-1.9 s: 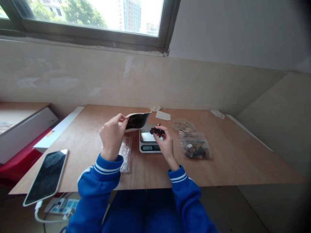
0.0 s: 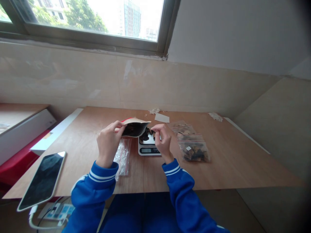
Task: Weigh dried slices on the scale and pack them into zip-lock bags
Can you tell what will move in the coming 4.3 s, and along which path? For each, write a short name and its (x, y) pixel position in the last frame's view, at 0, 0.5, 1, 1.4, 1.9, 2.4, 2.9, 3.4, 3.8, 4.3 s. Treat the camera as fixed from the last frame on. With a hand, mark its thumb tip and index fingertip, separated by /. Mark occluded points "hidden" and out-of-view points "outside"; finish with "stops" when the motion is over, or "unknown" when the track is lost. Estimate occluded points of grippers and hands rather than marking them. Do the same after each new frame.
left hand: (125, 126)/(124, 128) (127, 134)/(127, 134) (126, 136)/(126, 137) (125, 136)/(124, 136) (126, 134)/(125, 134) (120, 128)/(120, 128) (120, 129)/(120, 129) (120, 130)/(120, 130) (121, 130)/(120, 130) (119, 131)/(118, 133)

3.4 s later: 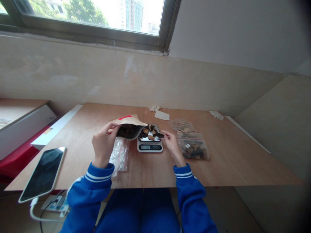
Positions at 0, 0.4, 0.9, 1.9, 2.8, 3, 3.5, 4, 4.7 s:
brown paper pouch with red label: (129, 126) (129, 126) (126, 125) (119, 111) stops
clear zip-lock bag: (119, 155) (119, 155) (119, 155) (119, 155) (115, 152) (117, 150) (121, 149) (124, 148) (135, 145)
left hand: (119, 126)/(119, 126) (119, 126)/(119, 127) (118, 127)/(117, 130) (107, 118)/(100, 113) (124, 148)/(121, 153) (129, 147)/(126, 152) (123, 138)/(121, 145) (124, 137)/(125, 142) (133, 136)/(135, 138)
right hand: (164, 135)/(160, 131) (161, 135)/(160, 133) (135, 144)/(128, 136) (130, 163)/(126, 156) (127, 157)/(123, 158) (130, 152)/(127, 156) (150, 136)/(153, 131) (153, 135)/(153, 130) (144, 127)/(143, 132)

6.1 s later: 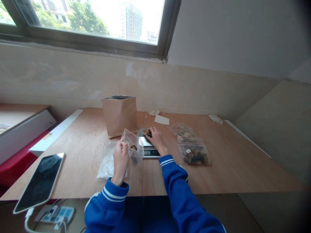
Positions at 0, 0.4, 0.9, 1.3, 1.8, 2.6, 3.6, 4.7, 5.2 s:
clear zip-lock bag: (133, 148) (134, 148) (134, 150) (134, 150) (132, 149) (131, 150) (147, 154) (150, 157) (150, 158)
bunch of dark dried slices: (148, 133) (154, 129) (139, 133) (135, 147) (133, 155) (132, 154) (148, 158) (151, 161) (151, 161)
left hand: (125, 142)/(127, 147) (126, 142)/(128, 148) (127, 143)/(130, 146) (126, 144)/(129, 146) (124, 145)/(125, 147) (121, 145)/(124, 149) (136, 145)/(139, 146) (137, 147)/(137, 148) (140, 150)/(140, 149)
right hand: (146, 133)/(147, 132) (151, 125)/(152, 126) (131, 130)/(133, 133) (130, 135)/(132, 135) (150, 137)/(148, 135) (134, 133)/(130, 133) (161, 146)/(154, 145) (167, 148)/(164, 149) (164, 149)/(161, 149)

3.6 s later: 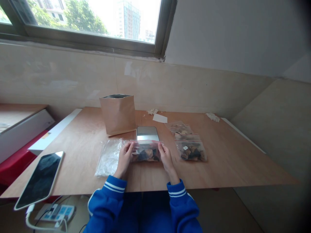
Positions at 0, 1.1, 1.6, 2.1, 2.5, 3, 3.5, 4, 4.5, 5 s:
clear zip-lock bag: (145, 151) (148, 154) (148, 155) (149, 156) (148, 157) (148, 157) (148, 157) stops
bunch of dark dried slices: (146, 155) (149, 158) (149, 158) (149, 158) (148, 160) stops
left hand: (134, 143)/(137, 143) (135, 145)/(135, 146) (138, 147)/(139, 147) (137, 147)/(137, 146) (140, 148)/(140, 147) (140, 149)/(140, 148) (141, 149)/(140, 148) (142, 150)/(142, 150) (144, 151)/(144, 151) (145, 152)/(144, 153)
right hand: (159, 143)/(152, 142) (165, 146)/(162, 146) (161, 146)/(159, 146) (162, 146)/(160, 146) (159, 147)/(157, 147) (158, 148)/(156, 148) (158, 149)/(156, 149) (155, 150)/(154, 151) (153, 152)/(152, 152) (153, 152)/(152, 153)

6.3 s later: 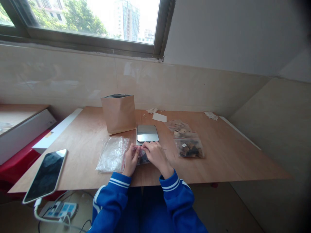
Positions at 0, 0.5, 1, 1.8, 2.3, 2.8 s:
clear zip-lock bag: (144, 156) (145, 156) (147, 156) (182, 152) (184, 149) (169, 127)
bunch of dark dried slices: (144, 159) (145, 158) (147, 158) (185, 156) (187, 152) (168, 129)
left hand: (140, 148)/(140, 150) (139, 147)/(139, 150) (134, 145)/(138, 150) stops
right hand: (144, 146)/(142, 150) (148, 145)/(146, 150) (151, 147)/(150, 150) (193, 140)/(191, 145) (195, 134)/(194, 140) (178, 119)/(179, 119)

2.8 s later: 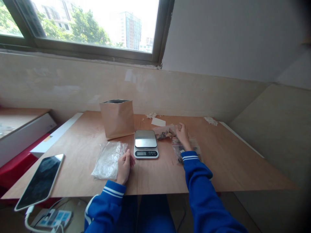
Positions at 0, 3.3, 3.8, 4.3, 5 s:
brown paper pouch with red label: (118, 119) (125, 137) (126, 134) stops
bunch of dark dried slices: hidden hidden (132, 141) (153, 138) (148, 135)
left hand: (130, 150)/(134, 160) (124, 141)/(126, 137) (126, 135)/(127, 133) (121, 131)/(123, 129) (120, 132)/(121, 129)
right hand: (176, 124)/(177, 124) (124, 144)/(120, 139) (137, 147)/(127, 142) (151, 138)/(151, 133) (148, 133)/(146, 132)

